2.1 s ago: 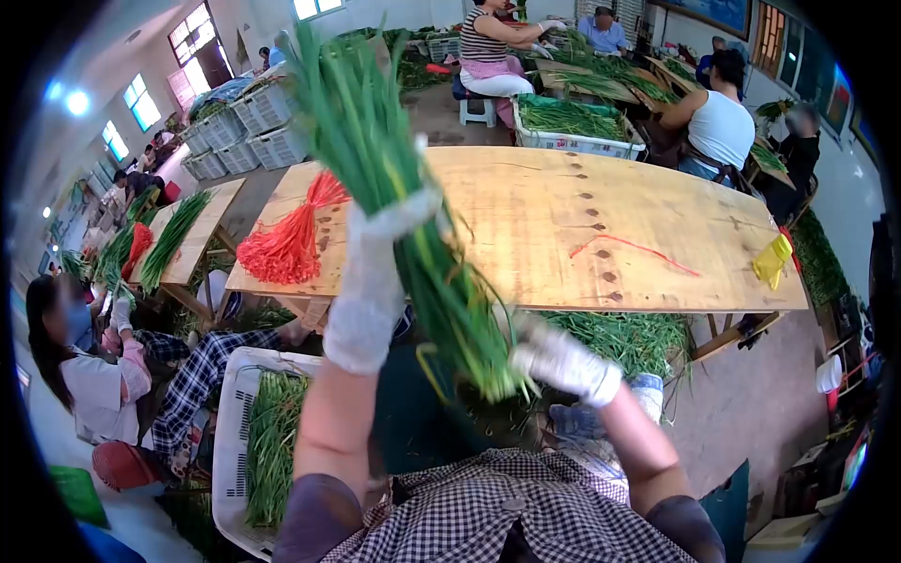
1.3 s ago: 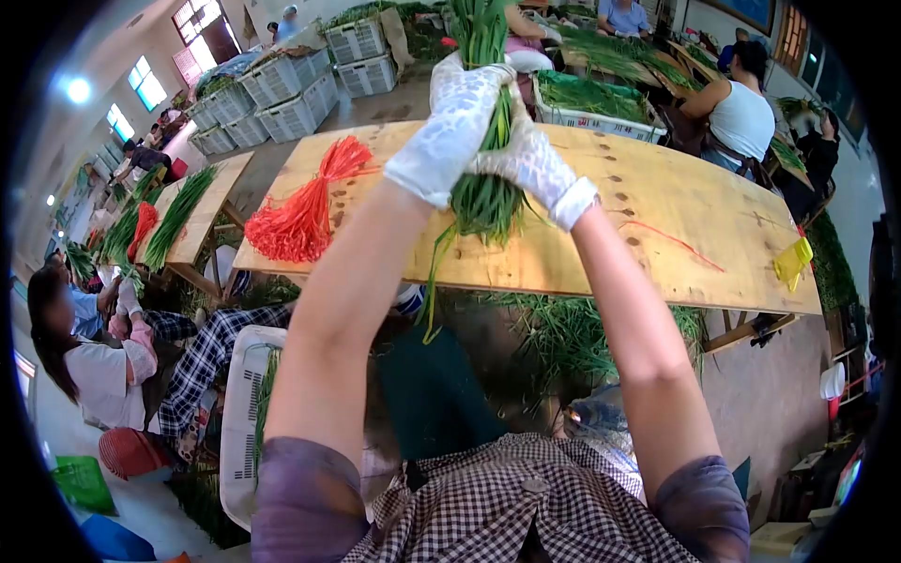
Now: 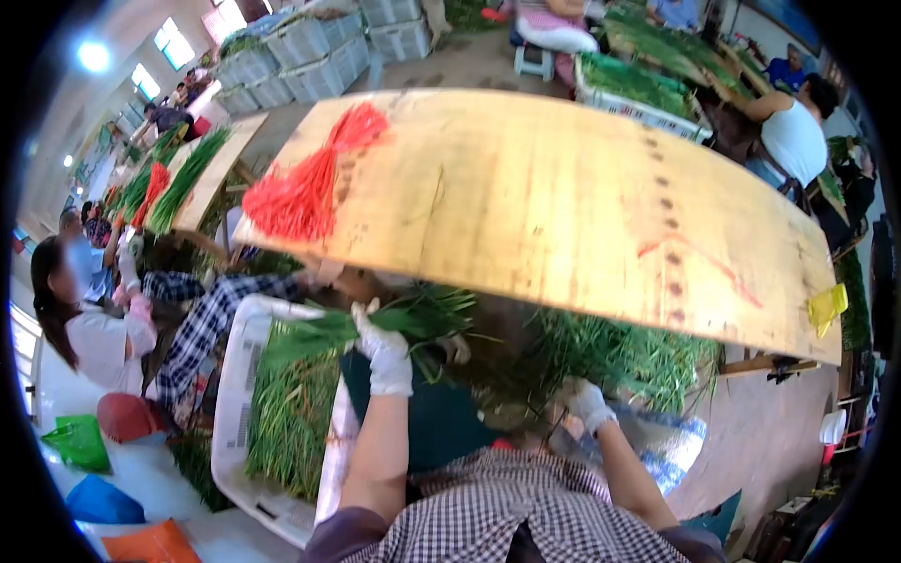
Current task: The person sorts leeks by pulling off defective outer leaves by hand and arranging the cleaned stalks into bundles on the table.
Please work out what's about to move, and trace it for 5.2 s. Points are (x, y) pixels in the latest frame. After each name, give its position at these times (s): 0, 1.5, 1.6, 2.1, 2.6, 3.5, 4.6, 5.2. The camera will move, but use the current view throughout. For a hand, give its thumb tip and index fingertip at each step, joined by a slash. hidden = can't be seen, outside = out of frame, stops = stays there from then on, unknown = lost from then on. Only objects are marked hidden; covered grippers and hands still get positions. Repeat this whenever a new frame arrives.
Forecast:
large bunch of green leeks: (380, 327) (419, 336) (418, 335) (404, 361) (415, 388) (442, 377) (429, 369) (403, 371)
left hand: (355, 310)/(368, 308) (428, 321)/(428, 320) (427, 319)/(426, 318) (405, 344)/(403, 345) (286, 354)/(303, 381) (314, 333)/(332, 366) (319, 327)/(333, 360) (291, 338)/(307, 368)
right hand: (558, 402)/(558, 394) (583, 469)/(588, 440) (583, 470)/(589, 440) (585, 479)/(595, 439) (571, 453)/(587, 405) (620, 447)/(616, 420) (571, 408)/(581, 387) (678, 403)/(681, 397)

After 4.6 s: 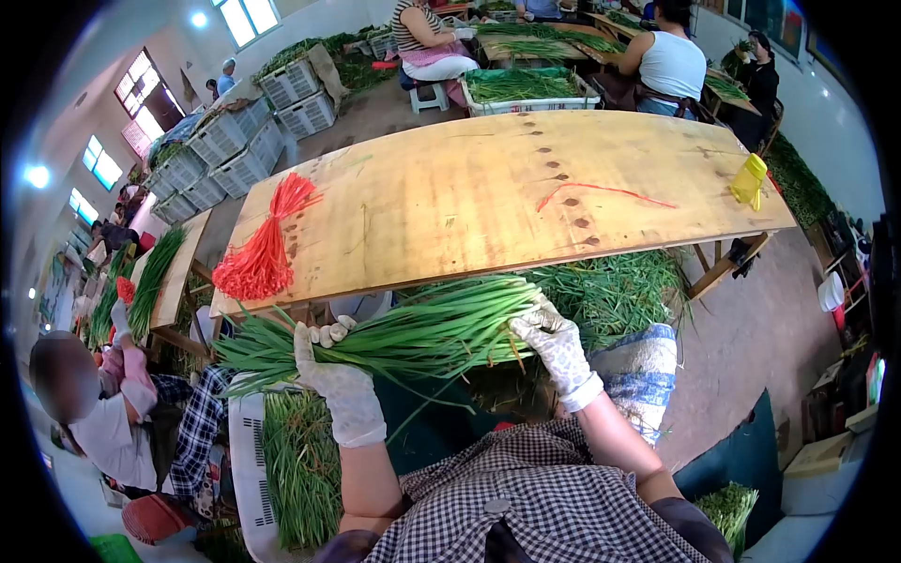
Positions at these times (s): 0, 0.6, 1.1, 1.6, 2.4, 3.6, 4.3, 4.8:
large bunch of green leeks: (387, 335) (368, 341) (381, 347) (368, 356) (386, 362) (386, 367) (392, 374) (385, 372)
left hand: (297, 324)/(312, 346) (277, 337)/(294, 357) (287, 341)/(305, 362) (285, 351)/(301, 372) (294, 338)/(307, 363) (292, 349)/(307, 368) (296, 354)/(310, 372) (279, 355)/(295, 372)
right hand: (514, 331)/(516, 314) (619, 303)/(621, 299) (534, 320)/(528, 303) (565, 319)/(566, 309) (545, 322)/(532, 316) (527, 343)/(521, 320) (567, 320)/(551, 326) (532, 343)/(526, 322)

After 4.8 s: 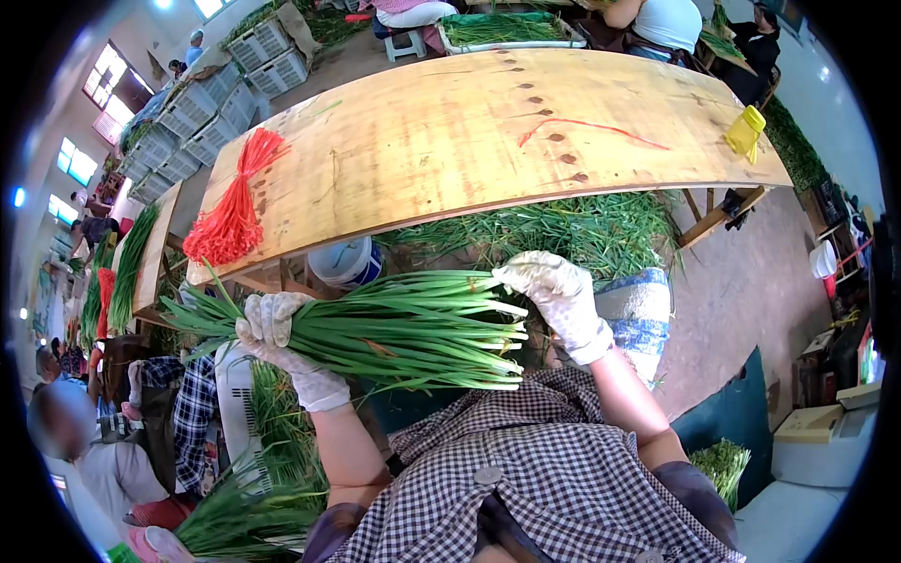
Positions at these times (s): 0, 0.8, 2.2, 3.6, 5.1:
large bunch of green leeks: (355, 327) (345, 331) (358, 283) (355, 283) (341, 230)
left hand: (239, 320)/(259, 336) (237, 324)/(256, 342) (262, 290)/(280, 293) (257, 297)/(273, 299) (216, 267)/(225, 256)
right hand: (517, 287)/(509, 263) (549, 260)/(530, 275) (527, 268)/(533, 254) (530, 254)/(529, 239) (472, 298)/(459, 285)

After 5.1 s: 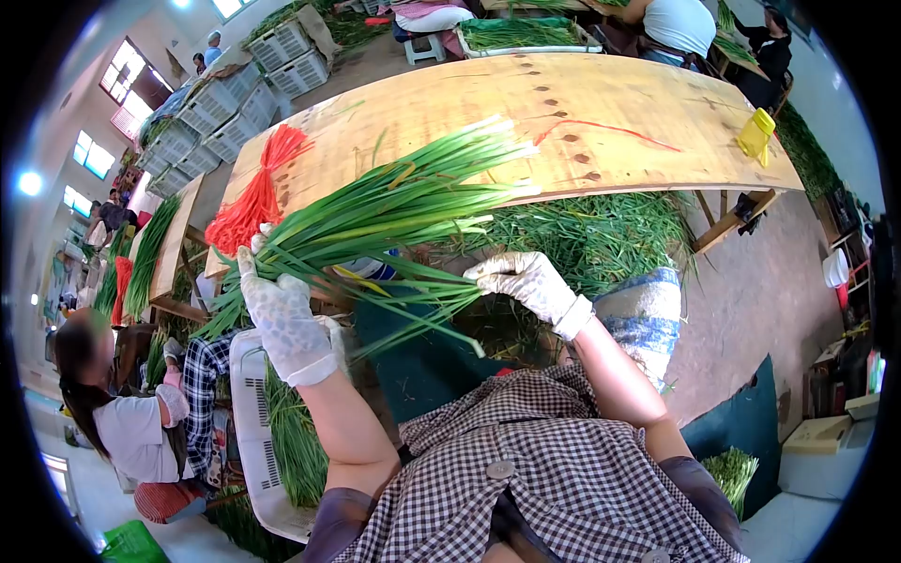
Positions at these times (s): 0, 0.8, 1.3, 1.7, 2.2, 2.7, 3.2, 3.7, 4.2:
large bunch of green leeks: (363, 218) (372, 221) (369, 239) (355, 245) (350, 251) (337, 259) (360, 265) (371, 267) (363, 267)
left hand: (240, 248)/(250, 238) (258, 250)/(264, 234) (247, 242)/(264, 246) (232, 243)/(252, 250) (226, 253)/(250, 258) (246, 248)/(274, 250) (242, 263)/(265, 266) (249, 257)/(268, 261) (231, 270)/(255, 271)
right hand: (487, 284)/(474, 272) (532, 221)/(522, 206) (529, 236)/(523, 225) (574, 267)/(574, 248) (547, 249)/(540, 246) (489, 436)/(467, 419) (488, 280)/(489, 269) (508, 265)/(501, 252) (566, 270)/(560, 255)

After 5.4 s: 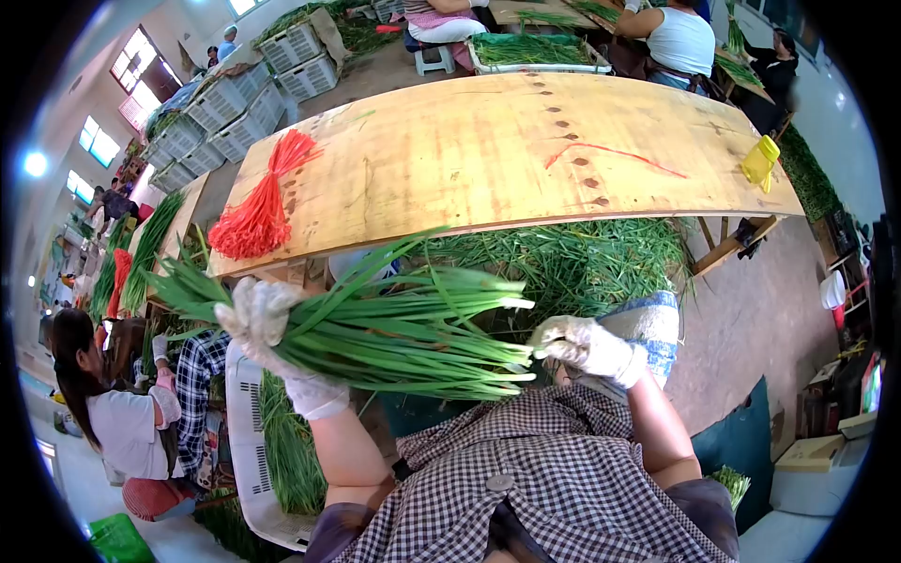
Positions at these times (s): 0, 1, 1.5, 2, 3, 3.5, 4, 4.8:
large bunch of green leeks: (349, 331) (474, 126) (480, 137) stops
small handful of green leeks: hidden hidden (447, 195) (435, 231) (363, 221) (341, 224) (388, 230) (399, 229)
left hand: (214, 302)/(241, 327) (324, 136)/(319, 131) (476, 281)/(484, 278) (454, 272)/(461, 266) (386, 242)/(395, 248) (384, 243)/(390, 251) (418, 244)/(438, 246) (439, 258)/(430, 262)
right hand: (551, 354)/(543, 345) (499, 204)/(485, 156) (480, 238)/(496, 235) (470, 300)/(472, 295) (432, 197)/(451, 167) (513, 304)/(522, 299) (483, 241)/(475, 250) (511, 323)/(511, 328)

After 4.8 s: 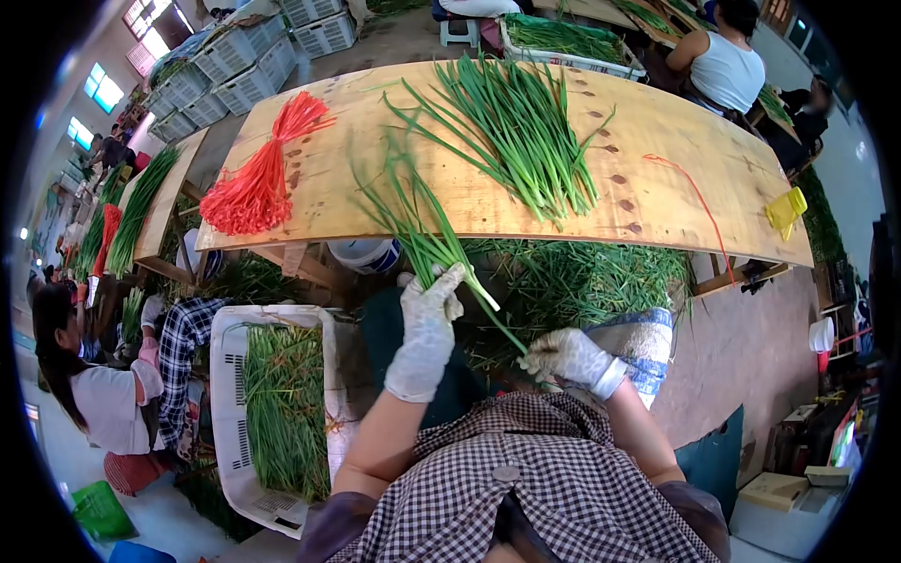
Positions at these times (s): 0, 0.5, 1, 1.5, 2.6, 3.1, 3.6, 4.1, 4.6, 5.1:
small handful of green leeks: (421, 232) (447, 229) (393, 237) (405, 231) (386, 212) (383, 217) (386, 227) (399, 231) (409, 236) (351, 215)
left hand: (462, 272)/(452, 274) (480, 283)/(483, 281) (444, 265)/(445, 261) (460, 266)/(468, 274) (465, 260)/(457, 255) (441, 261)/(438, 262) (423, 254)/(431, 258) (473, 270)/(464, 277) (478, 284)/(470, 276) (410, 240)/(404, 226)
right hand: (527, 348)/(525, 350) (502, 318)/(510, 307) (536, 338)/(528, 335) (512, 261)/(522, 257) (506, 311)/(518, 294) (503, 309)/(501, 304) (549, 190)/(538, 198) (515, 294)/(497, 303) (491, 305)/(490, 299) (513, 311)/(520, 306)

